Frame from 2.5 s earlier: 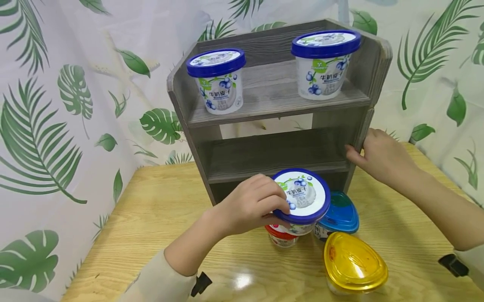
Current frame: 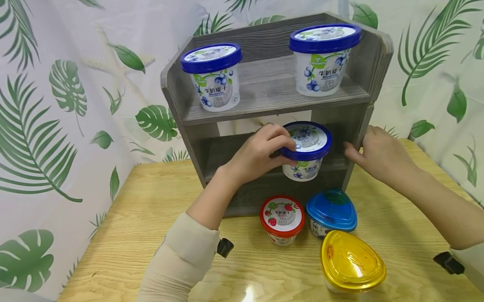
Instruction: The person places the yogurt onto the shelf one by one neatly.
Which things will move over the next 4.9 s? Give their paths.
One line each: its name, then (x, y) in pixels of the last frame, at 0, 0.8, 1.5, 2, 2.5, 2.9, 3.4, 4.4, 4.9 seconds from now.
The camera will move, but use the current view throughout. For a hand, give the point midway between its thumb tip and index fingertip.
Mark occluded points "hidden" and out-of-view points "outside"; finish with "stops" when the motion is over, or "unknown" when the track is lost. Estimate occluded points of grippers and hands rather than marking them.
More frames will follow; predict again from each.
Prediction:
blueberry yogurt cup with round dark blue lid: (305, 151) (307, 148) (312, 144) (313, 141) (313, 139) stops
left hand: (298, 157) (304, 154) (310, 148) (312, 144) (311, 140) (313, 138) (312, 140) (302, 169) (298, 186)

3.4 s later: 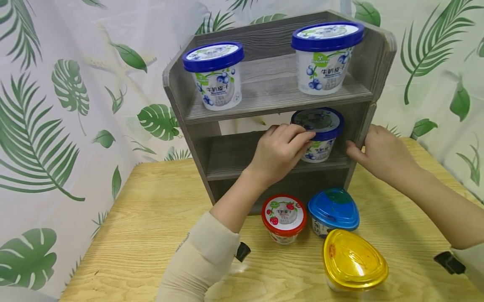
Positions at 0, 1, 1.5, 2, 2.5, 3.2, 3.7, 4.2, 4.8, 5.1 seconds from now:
left hand: (314, 139) (304, 168) (300, 185) (292, 198) (289, 216) (283, 226) stops

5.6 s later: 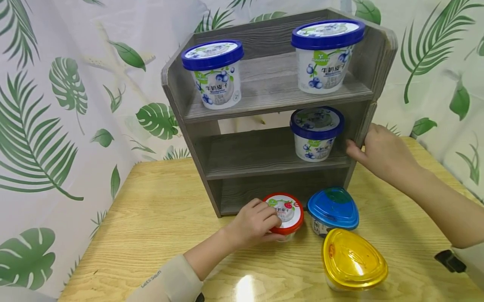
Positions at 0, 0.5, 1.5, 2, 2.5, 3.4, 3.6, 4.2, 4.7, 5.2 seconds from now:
strawberry yogurt cup with red lid: (282, 217) (282, 217) (281, 214) (280, 210) (276, 208) (274, 204) (273, 202) (270, 200) (264, 196) (256, 188)
left hand: (285, 224) (285, 224) (285, 221) (283, 218) (281, 217) (278, 213) (277, 212) (274, 210) (268, 207) (259, 202)

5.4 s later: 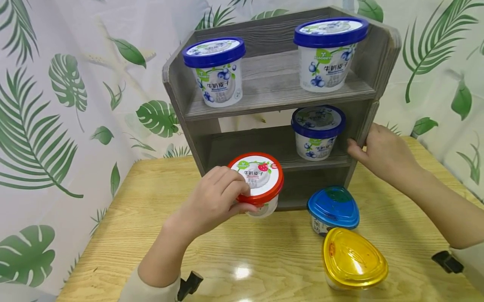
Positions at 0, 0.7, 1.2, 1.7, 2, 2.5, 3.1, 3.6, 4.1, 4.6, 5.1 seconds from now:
strawberry yogurt cup with red lid: (256, 185) (241, 169) (234, 162) (232, 160) (232, 157) (230, 154) (229, 152) (229, 148) (229, 145) stops
left hand: (258, 198) (247, 183) (240, 174) (239, 169) (239, 168) (239, 161) (236, 157) (237, 153) (237, 150) stops

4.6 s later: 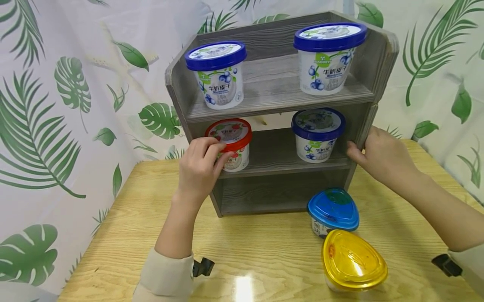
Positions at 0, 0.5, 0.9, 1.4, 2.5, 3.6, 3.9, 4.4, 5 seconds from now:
left hand: (236, 149) (235, 150) (235, 152) (245, 159) (270, 178) (286, 195) (293, 201) (307, 207) (325, 212)

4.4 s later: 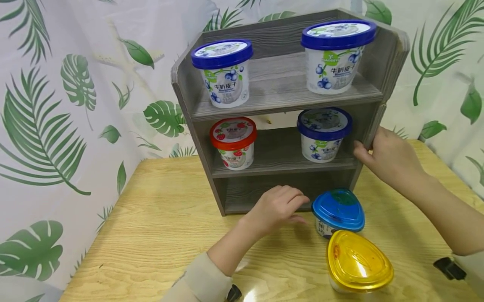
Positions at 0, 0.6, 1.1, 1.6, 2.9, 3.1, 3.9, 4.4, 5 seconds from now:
yogurt cup with triangular light blue lid: (337, 214) (337, 214) (338, 214) (336, 212) (321, 201) (316, 201) (293, 198) (279, 199) (262, 199)
left hand: (311, 207) (329, 213) (331, 213) (331, 213) (318, 202) (314, 201) (294, 200) (281, 200) (265, 199)

